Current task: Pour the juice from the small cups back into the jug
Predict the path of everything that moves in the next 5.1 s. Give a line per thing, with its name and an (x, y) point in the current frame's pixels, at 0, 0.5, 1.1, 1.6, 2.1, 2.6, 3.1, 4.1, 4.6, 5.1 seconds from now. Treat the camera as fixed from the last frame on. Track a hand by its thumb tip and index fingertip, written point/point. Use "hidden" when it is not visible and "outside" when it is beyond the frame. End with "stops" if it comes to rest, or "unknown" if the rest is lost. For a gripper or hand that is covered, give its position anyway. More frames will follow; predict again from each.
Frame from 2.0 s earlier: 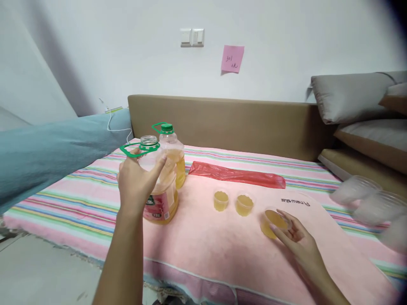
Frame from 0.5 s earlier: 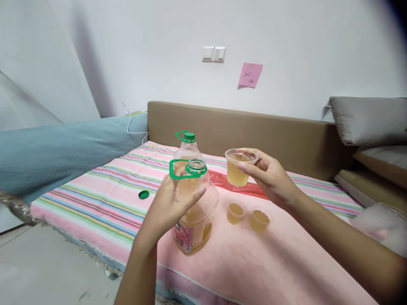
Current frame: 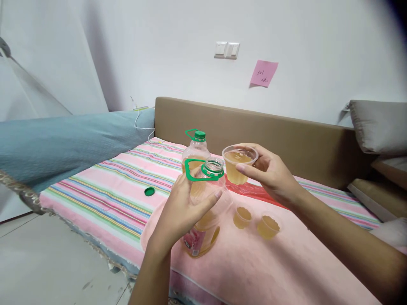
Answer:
small clear plastic cup: (238, 164) (237, 161) (238, 153) (239, 151) (240, 150) (240, 149) (239, 148) (231, 143) (222, 143) (222, 142)
left hand: (220, 189)/(213, 167) (221, 189)/(214, 170) (222, 188)/(214, 171) (221, 189)/(213, 173) (221, 189)/(214, 174) (221, 189)/(214, 174) (220, 190)/(214, 174) (220, 190)/(213, 173) (218, 190)/(211, 174) (189, 169)/(176, 148)
right hand: (233, 166)/(234, 150) (230, 168)/(231, 150) (230, 167)/(228, 147) (229, 170)/(227, 148) (231, 171)/(226, 149) (232, 167)/(224, 147) (234, 166)/(223, 149) (229, 172)/(218, 151) (228, 170)/(216, 153) (227, 170)/(209, 142)

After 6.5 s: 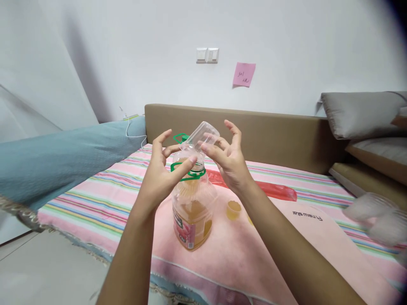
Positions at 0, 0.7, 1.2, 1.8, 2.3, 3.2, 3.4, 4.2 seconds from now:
left hand: (197, 159)/(172, 132) (191, 210)/(174, 173) (198, 216)/(177, 177) (196, 216)/(174, 179) (197, 215)/(172, 177) stops
right hand: (201, 148)/(223, 122) (200, 145)/(223, 122) (201, 146)/(217, 124) (194, 149)/(214, 127) (195, 148)/(215, 126) (192, 153)/(208, 125) (190, 155)/(205, 126) (193, 149)/(211, 132)

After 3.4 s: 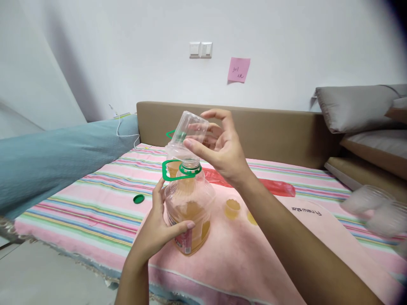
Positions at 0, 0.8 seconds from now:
right hand: (181, 148)/(200, 118) (185, 142)/(206, 124)

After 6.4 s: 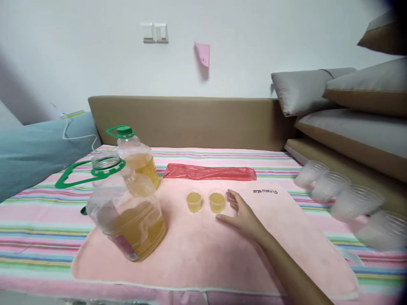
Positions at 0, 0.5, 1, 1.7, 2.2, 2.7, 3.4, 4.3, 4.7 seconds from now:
open plastic juice jug with green handle: (126, 212) (126, 212) (126, 212) (125, 216) (120, 219) (120, 219) (119, 219) (115, 220) (113, 221)
small clear plastic cup: (217, 202) (217, 202) (227, 193) (154, 159) (127, 161) (122, 154) (123, 153) (114, 149) (112, 147)
right hand: (217, 216)/(226, 190) (211, 204)/(218, 191) (221, 191)/(229, 180) (144, 157)/(157, 142) (112, 166)/(128, 144) (109, 167)/(122, 142) (113, 170)/(121, 144) (108, 172)/(108, 144) (109, 170)/(104, 144)

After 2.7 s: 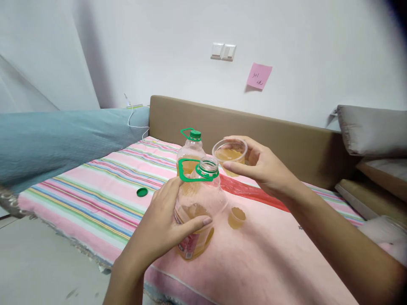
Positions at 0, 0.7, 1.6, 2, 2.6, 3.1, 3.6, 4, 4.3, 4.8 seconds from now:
small clear plastic cup: (230, 156) (233, 155) (232, 151) (232, 149) (232, 147) (229, 147) (224, 144) (221, 144) (219, 147) (218, 144)
left hand: (211, 213)/(196, 188) (211, 214)/(197, 188) (211, 214)/(198, 187) (211, 214)/(197, 187) (211, 215)/(197, 188) (210, 215)/(198, 184) (210, 214)/(199, 182) (210, 215)/(197, 184) (196, 194)/(178, 163) (224, 154)/(192, 121)
right hand: (221, 165)/(223, 143) (223, 168)/(223, 145) (223, 169)/(219, 144) (223, 168)/(217, 143) (223, 167)/(216, 145) (221, 167)/(208, 142) (225, 169)/(202, 142) (217, 170)/(198, 144) (221, 168)/(195, 140) (219, 168)/(203, 150)

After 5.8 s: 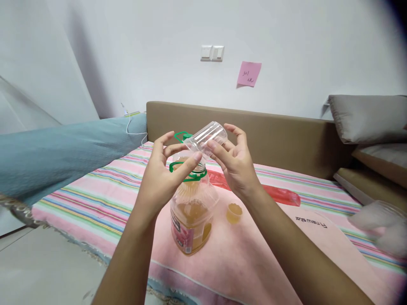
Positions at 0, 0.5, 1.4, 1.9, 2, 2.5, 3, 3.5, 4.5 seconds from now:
small clear plastic cup: (207, 141) (201, 139) (202, 141) (202, 141) (202, 141) (199, 142) (199, 142) (199, 142) (215, 139)
left hand: (203, 156)/(177, 133) (182, 152)/(167, 135) (201, 226)/(180, 184) stops
right hand: (208, 142)/(224, 126) (195, 146)/(217, 123) (196, 153)/(220, 132) (198, 150)/(220, 135) (198, 150)/(221, 135) (191, 156)/(219, 132) (192, 155)/(219, 132) (193, 154)/(219, 132) (209, 141)/(231, 126)

